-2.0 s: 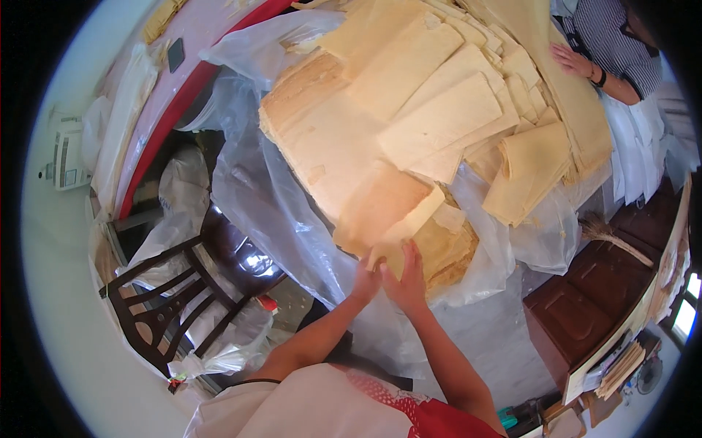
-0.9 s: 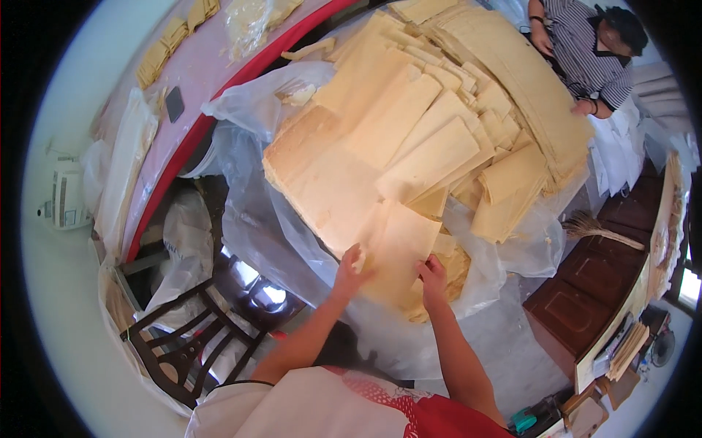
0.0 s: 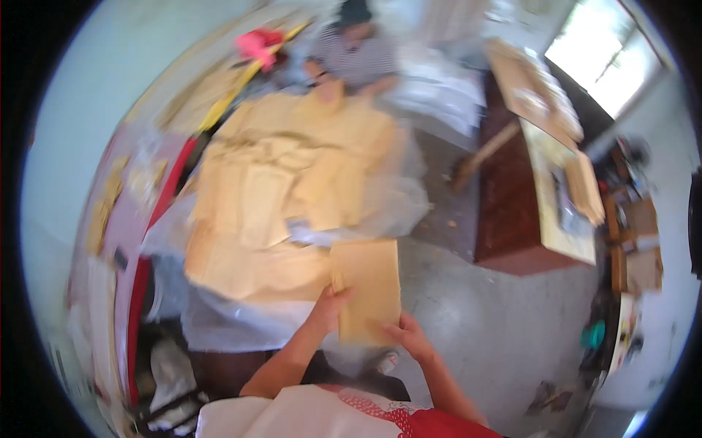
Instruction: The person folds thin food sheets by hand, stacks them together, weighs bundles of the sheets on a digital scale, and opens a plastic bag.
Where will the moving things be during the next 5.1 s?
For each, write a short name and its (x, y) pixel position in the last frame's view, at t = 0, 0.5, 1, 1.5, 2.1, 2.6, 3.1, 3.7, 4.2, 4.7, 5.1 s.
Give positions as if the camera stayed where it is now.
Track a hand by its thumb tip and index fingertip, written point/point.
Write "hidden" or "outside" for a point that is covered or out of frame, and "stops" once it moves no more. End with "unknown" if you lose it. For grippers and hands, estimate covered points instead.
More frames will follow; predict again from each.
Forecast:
folded yellow tofu sheet: (366, 290) (505, 329) (530, 259) (574, 216) (572, 184) stops
left hand: (355, 291)/(359, 283) (506, 324)/(505, 322) (534, 251)/(533, 249) (573, 217)/(571, 214) (562, 195)/(560, 193) (562, 194)/(559, 192) (559, 194)/(555, 192) (544, 218)/(540, 217) (508, 259)/(505, 255) (409, 414)/(405, 412) outside
right hand: (385, 324)/(379, 315) (500, 345)/(499, 339) (529, 284)/(527, 278) (583, 231)/(582, 226) (576, 206)/(576, 202) (582, 202)/(579, 203) (582, 199)/(579, 199) (599, 185)/(596, 181) (551, 234)/(545, 231) (458, 325)/(449, 327) (389, 364)/(379, 363)

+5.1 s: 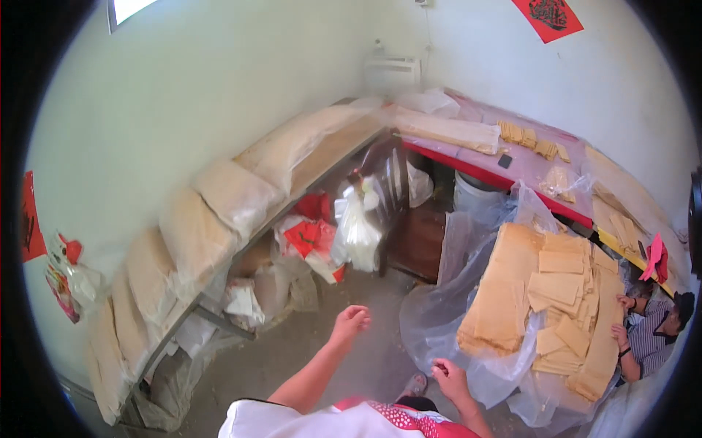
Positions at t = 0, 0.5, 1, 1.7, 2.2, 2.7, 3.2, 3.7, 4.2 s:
clear plastic bag: hidden hidden (346, 215) (345, 213) (335, 227) (373, 264) (401, 311) (404, 425) outside
left hand: (362, 310)/(364, 309) (345, 235)/(342, 232) (346, 226)/(341, 227) (337, 221)/(336, 221) (334, 246)/(332, 245) (371, 281)/(375, 275) (407, 324)/(418, 322) outside outside
right hand: (435, 370)/(435, 363) (446, 335)/(448, 330) (411, 306)/(416, 302) (391, 287)/(393, 283) (386, 296)/(390, 293) (387, 278)/(392, 278) (407, 334)/(408, 333) outside outside

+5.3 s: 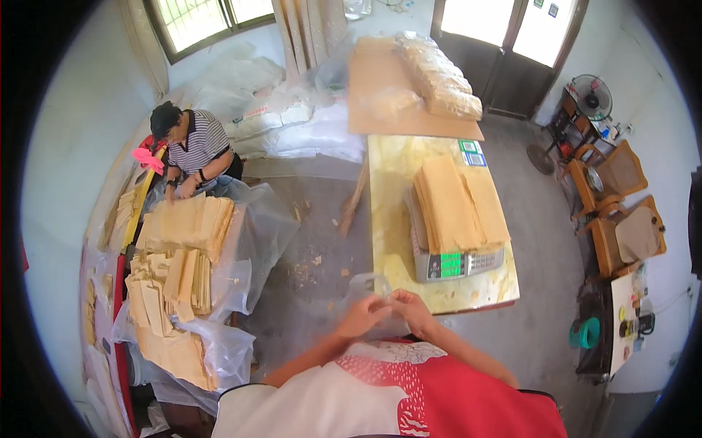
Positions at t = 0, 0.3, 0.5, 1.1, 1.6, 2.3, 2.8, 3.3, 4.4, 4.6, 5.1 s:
clear plastic bag: (373, 301) (397, 300) (405, 295) (407, 294) (378, 296) (376, 301) (381, 303) (387, 307) (386, 302) (382, 302) (378, 297)
left hand: (386, 309)/(384, 305) (404, 293)/(404, 292) (407, 290)/(407, 291) (400, 275)/(399, 276) (369, 285)/(372, 287) (375, 288)/(375, 292) (375, 287)/(376, 285) (387, 291)/(385, 292) (383, 284)/(380, 285) (386, 287)/(387, 290) (378, 284)/(379, 284)
right hand: (387, 304)/(389, 304) (400, 288)/(405, 291) (407, 289)/(411, 291) (412, 277)/(417, 274) (385, 282)/(388, 278) (382, 296)/(385, 294) (384, 296)/(387, 294) (388, 298)/(397, 293) (391, 289)/(393, 289) (387, 292)/(394, 292) (385, 293)/(387, 291)

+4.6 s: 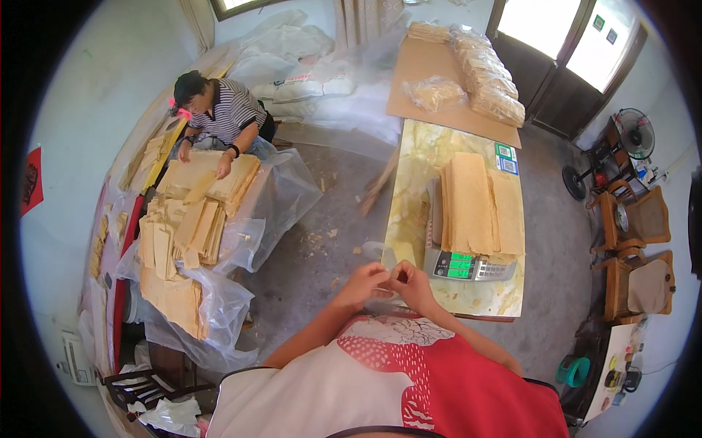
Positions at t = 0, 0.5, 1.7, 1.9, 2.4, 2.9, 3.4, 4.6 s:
clear plastic bag: (383, 287) (380, 281) (382, 278) (380, 280) (382, 284) (379, 285) (376, 279) (390, 273)
left hand: (389, 272)/(390, 276) (382, 268)/(383, 268) (384, 269)/(388, 268) (384, 269)/(387, 268) (385, 272)/(387, 273) (375, 264)/(380, 254) (386, 266)/(381, 264) (369, 270)/(381, 247)
right hand: (390, 278)/(396, 280) (388, 278)/(390, 277) (394, 271)/(398, 270) (392, 274)/(393, 275) (391, 277)/(396, 275) (391, 277)/(391, 275) (401, 275)/(402, 273) (418, 262)/(421, 262)

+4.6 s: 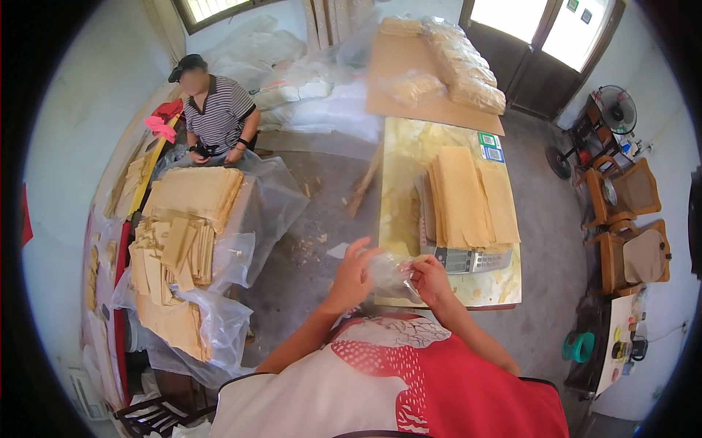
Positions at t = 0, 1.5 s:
clear plastic bag: (388, 276) (399, 298)
left hand: (366, 276)/(376, 252) (347, 274)/(355, 267)
right hand: (414, 262)/(417, 262) (458, 302)/(462, 293)

